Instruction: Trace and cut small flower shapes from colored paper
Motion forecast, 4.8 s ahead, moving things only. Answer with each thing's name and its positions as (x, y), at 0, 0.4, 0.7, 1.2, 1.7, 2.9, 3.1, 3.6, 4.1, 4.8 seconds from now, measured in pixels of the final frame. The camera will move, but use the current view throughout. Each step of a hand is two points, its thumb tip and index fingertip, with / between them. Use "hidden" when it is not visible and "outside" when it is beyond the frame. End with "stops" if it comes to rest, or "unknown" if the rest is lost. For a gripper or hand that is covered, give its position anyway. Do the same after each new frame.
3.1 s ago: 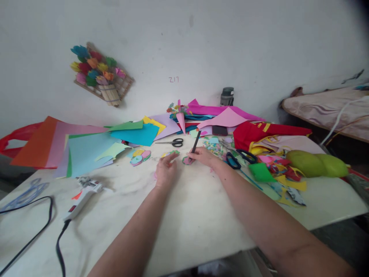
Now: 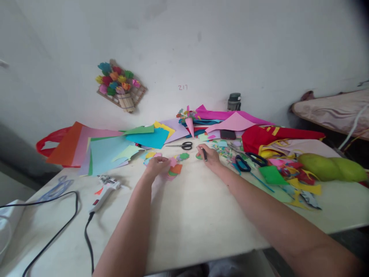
black pen: (205, 154) (187, 166) (185, 168) (188, 165) (188, 165) (189, 172) (191, 166) (195, 168) (194, 162) (184, 176)
pink paper piece: (173, 162) (171, 160) (170, 159) (167, 158) (171, 163) (168, 163) (168, 163) (159, 157) hidden hidden
orange paper square: (177, 168) (177, 168) (177, 168) (177, 168) (177, 168) (182, 170) (185, 164) (190, 171) (192, 176) (192, 176)
right hand: (198, 149)/(196, 150) (183, 164)/(180, 158) (181, 166)/(178, 162) (183, 160)/(182, 159) (182, 160)/(183, 158) (184, 173)/(182, 165) (185, 167)/(185, 160) (193, 171)/(189, 164) (186, 163)/(189, 159) (180, 178)/(176, 170)

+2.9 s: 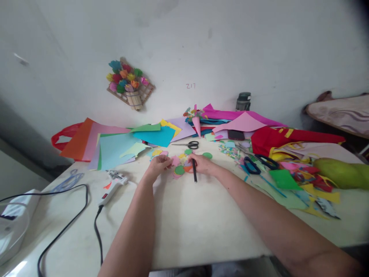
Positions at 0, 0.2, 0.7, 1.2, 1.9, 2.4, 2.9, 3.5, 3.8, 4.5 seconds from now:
black pen: (195, 171) (197, 165) (201, 168) (201, 162) (190, 175) (193, 171) (198, 166) (192, 176) (191, 176) (202, 154)
pink paper piece: (175, 161) (175, 161) (166, 154) hidden hidden hidden hidden (168, 165) (168, 165) hidden
pink paper piece: (176, 175) (176, 175) (176, 175) (176, 175) (176, 175) (176, 175) (185, 177) (174, 157) (162, 150) (188, 157)
orange paper square: (189, 168) (191, 163) (196, 170) (198, 175) stops
yellow paper circle: hidden hidden hidden (184, 175) (183, 173) (184, 169) (188, 165) (184, 175) stops
left hand: (175, 160)/(170, 164) (173, 160)/(169, 165) (171, 162)/(165, 160) (180, 169)/(175, 168) (176, 167)/(171, 170) (178, 167)/(173, 166) (182, 172)/(178, 171) (169, 154)/(165, 157) (157, 150)/(153, 153) (181, 154)/(176, 155)
right hand: (190, 172)/(188, 163) (191, 166)/(191, 159) (200, 171)/(195, 163) (193, 162)/(196, 158) (186, 176)/(182, 168) (189, 170)/(187, 165) (193, 167)/(192, 160) (189, 177)/(186, 170) (187, 174)/(185, 169) (190, 151)/(190, 159)

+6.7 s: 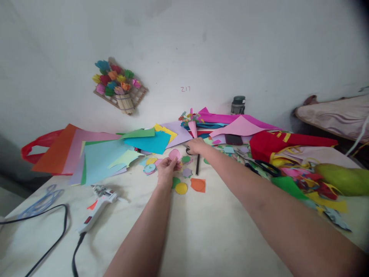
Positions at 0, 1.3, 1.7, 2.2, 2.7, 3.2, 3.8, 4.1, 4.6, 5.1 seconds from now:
small black-handled scissors: (188, 150) (191, 154) (187, 157) stops
right hand: (189, 151)/(187, 147) (186, 158)/(187, 156) (184, 160)/(185, 160) (183, 161)/(185, 163) stops

